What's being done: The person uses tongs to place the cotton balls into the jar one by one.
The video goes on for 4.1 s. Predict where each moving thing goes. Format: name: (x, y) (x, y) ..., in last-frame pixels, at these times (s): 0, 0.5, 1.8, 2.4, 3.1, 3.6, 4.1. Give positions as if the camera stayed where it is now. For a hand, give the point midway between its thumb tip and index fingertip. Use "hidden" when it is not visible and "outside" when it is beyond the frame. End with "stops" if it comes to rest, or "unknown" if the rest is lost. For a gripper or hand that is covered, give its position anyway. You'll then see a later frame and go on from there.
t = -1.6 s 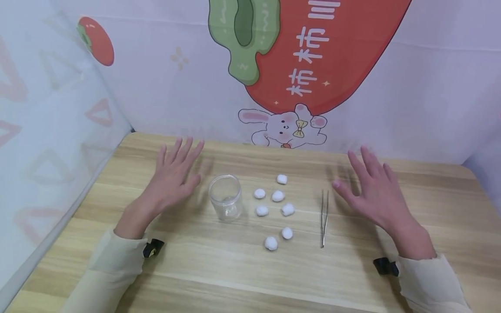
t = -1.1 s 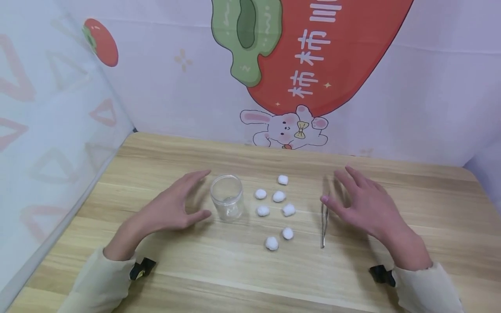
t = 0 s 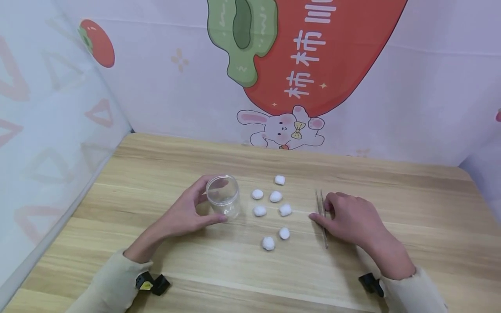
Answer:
metal tweezers: (323, 219) (321, 206) (321, 203) (310, 210) (306, 210) stops
right hand: (322, 217) (321, 208) (318, 207) (307, 213) (304, 214) stops

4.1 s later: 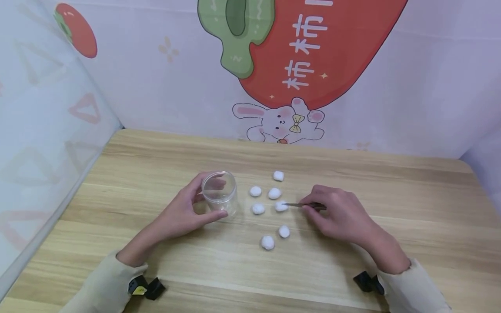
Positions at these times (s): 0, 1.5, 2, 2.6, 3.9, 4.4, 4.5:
metal tweezers: (305, 205) (292, 184) (279, 182) (263, 180) (255, 184) (261, 183) (267, 183)
white cotton ball: (281, 206) (261, 181) (247, 179) (231, 179) hidden hidden hidden
right hand: (303, 209) (287, 187) (272, 186) (257, 184) (252, 188) (258, 188) (263, 188)

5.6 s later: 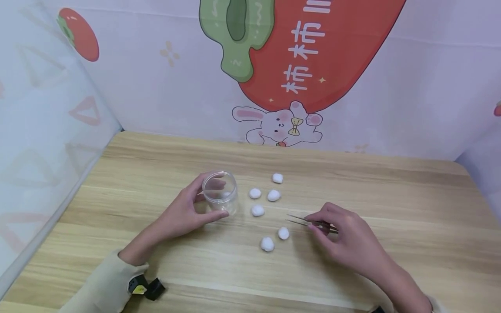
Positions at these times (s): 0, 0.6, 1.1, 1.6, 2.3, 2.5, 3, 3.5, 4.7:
metal tweezers: (313, 225) (311, 236) (308, 238) (306, 237) (308, 236) (308, 234) (306, 227) (300, 214) (286, 186)
white cotton ball: (283, 233) (283, 233) (283, 233) (283, 234) (283, 232) (283, 230) (280, 223) (273, 210) (255, 182)
right hand: (308, 228) (309, 241) (305, 242) (305, 242) (305, 240) (305, 238) (302, 230) (295, 217) (279, 190)

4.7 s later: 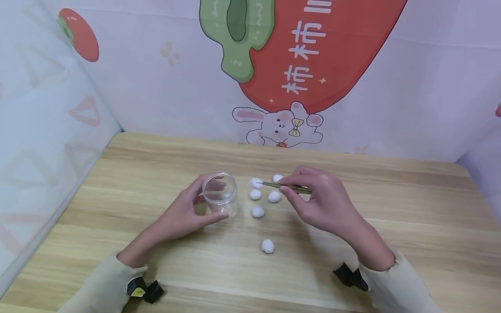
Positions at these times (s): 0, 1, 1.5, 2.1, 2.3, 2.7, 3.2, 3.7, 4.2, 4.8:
metal tweezers: (287, 187) (262, 184) (261, 184) (259, 182) (259, 182) (257, 184) (255, 185) (254, 186) (254, 187) (260, 189)
white cotton ball: (256, 183) (233, 180) (231, 181) (230, 180) (230, 180) (228, 181) (228, 183) stops
right hand: (280, 190) (258, 187) (255, 188) (254, 186) (253, 185) (252, 187) (250, 189) (250, 190) (252, 192) (256, 193)

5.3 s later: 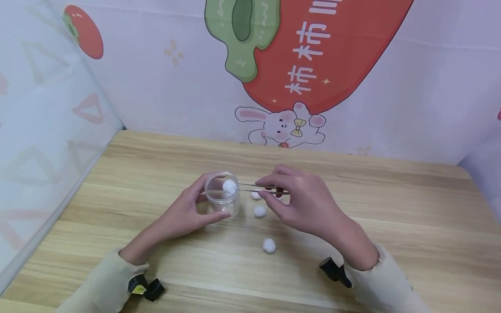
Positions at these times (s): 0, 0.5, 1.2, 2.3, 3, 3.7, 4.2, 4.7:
metal tweezers: (264, 189) (256, 189) (264, 188) (294, 200) (304, 201) (299, 199) stops
right hand: (258, 193) (253, 193) (261, 192) (289, 204) (302, 203) (296, 202) stops

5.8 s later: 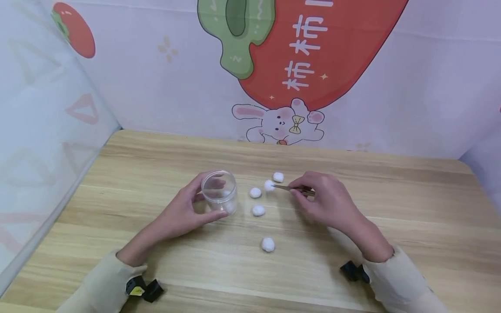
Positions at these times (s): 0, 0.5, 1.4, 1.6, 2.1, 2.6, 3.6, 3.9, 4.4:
metal tweezers: (295, 190) (294, 181) (278, 172) (272, 171) (266, 175) (261, 176) (257, 178) (259, 177) (281, 177)
white cotton ball: (269, 185) (267, 175) (248, 167) (241, 165) (235, 172) (232, 174) hidden hidden hidden
right hand: (291, 193) (290, 184) (273, 175) (267, 174) (261, 178) (256, 180) (255, 181) (257, 180) (280, 179)

